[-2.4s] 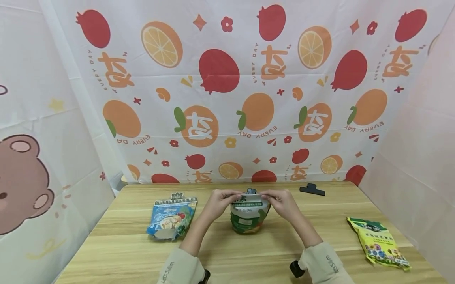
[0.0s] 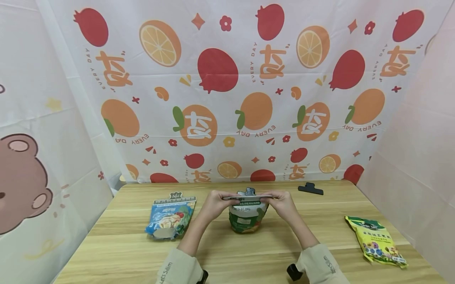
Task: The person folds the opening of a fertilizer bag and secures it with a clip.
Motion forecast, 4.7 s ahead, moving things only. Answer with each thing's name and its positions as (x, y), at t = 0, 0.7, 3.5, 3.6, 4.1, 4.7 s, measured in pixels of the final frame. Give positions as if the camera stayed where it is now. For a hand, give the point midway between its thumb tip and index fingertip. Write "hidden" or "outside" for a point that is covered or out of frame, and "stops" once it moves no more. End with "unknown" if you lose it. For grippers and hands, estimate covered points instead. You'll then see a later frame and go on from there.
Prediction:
black bag clip: (250, 192) (250, 192) hidden (262, 193) (261, 179) (259, 169)
right hand: (248, 198) (258, 175) unknown

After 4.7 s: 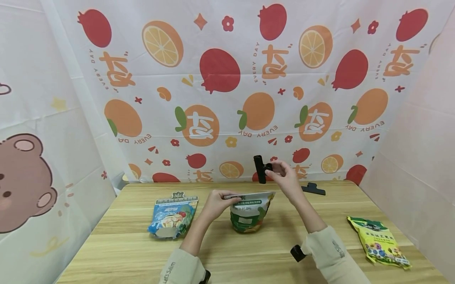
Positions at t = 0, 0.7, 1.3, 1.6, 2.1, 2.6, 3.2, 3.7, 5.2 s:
black bag clip: (262, 169) (263, 179) (260, 181) (258, 182) (255, 187) (248, 190) (245, 194) (245, 196) (250, 194)
right hand: (256, 168) (258, 177) (255, 179) (253, 179) (250, 184) (241, 187) (235, 194) (235, 195) (249, 209)

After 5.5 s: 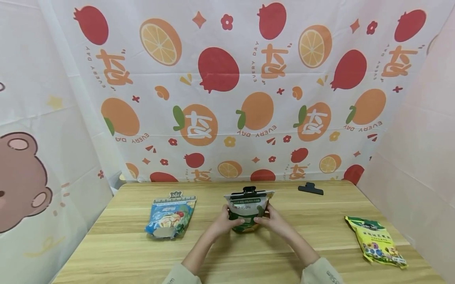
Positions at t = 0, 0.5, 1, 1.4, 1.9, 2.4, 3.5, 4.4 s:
green and white fertilizer bag: (247, 212) (246, 208) (244, 200) (244, 200) (241, 206) (241, 209) (242, 213) (249, 212)
black bag clip: (249, 193) (247, 187) (243, 175) (243, 176) (240, 182) (240, 186) (241, 192) (246, 192)
right hand: (246, 209) (246, 209) (243, 205) (241, 205) (239, 211) (238, 213) (239, 214) (248, 213)

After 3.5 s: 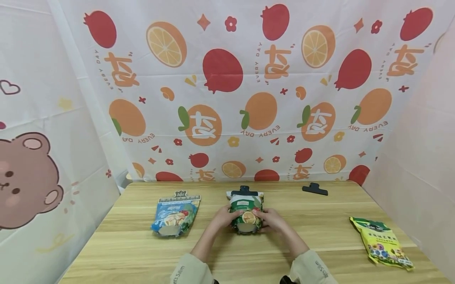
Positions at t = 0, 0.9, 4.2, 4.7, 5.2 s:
yellow fertilizer bag: (381, 243) (381, 243) (350, 239) (348, 239) (344, 236)
left hand: (226, 210) (232, 210) (331, 248) (328, 247) (325, 245)

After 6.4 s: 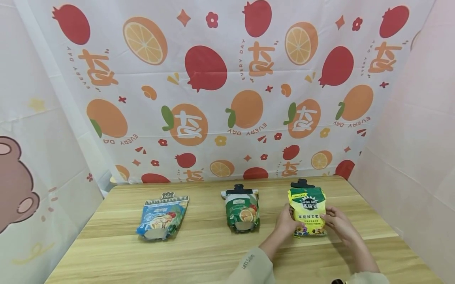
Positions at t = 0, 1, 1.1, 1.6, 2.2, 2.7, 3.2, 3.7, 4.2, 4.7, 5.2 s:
left hand: (290, 217) (291, 213) (292, 213) (292, 214) (295, 209) (297, 210) (296, 211) (295, 209) (295, 204) (290, 203) (294, 205)
right hand: (310, 212) (311, 206) (313, 203) (302, 206) (298, 209) (300, 212) (303, 208) (305, 206) (305, 206) (307, 198) (306, 200)

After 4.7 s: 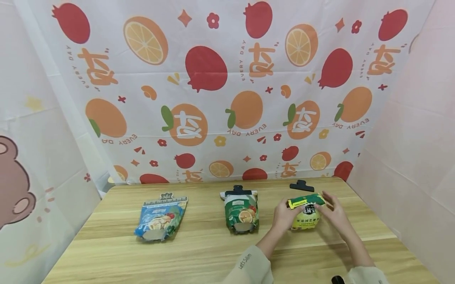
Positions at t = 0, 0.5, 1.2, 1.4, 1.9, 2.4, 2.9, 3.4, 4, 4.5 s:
left hand: (289, 204) (293, 206) (292, 207) (292, 207) (292, 207) (294, 207) (293, 208) (293, 208) (293, 208) (300, 201)

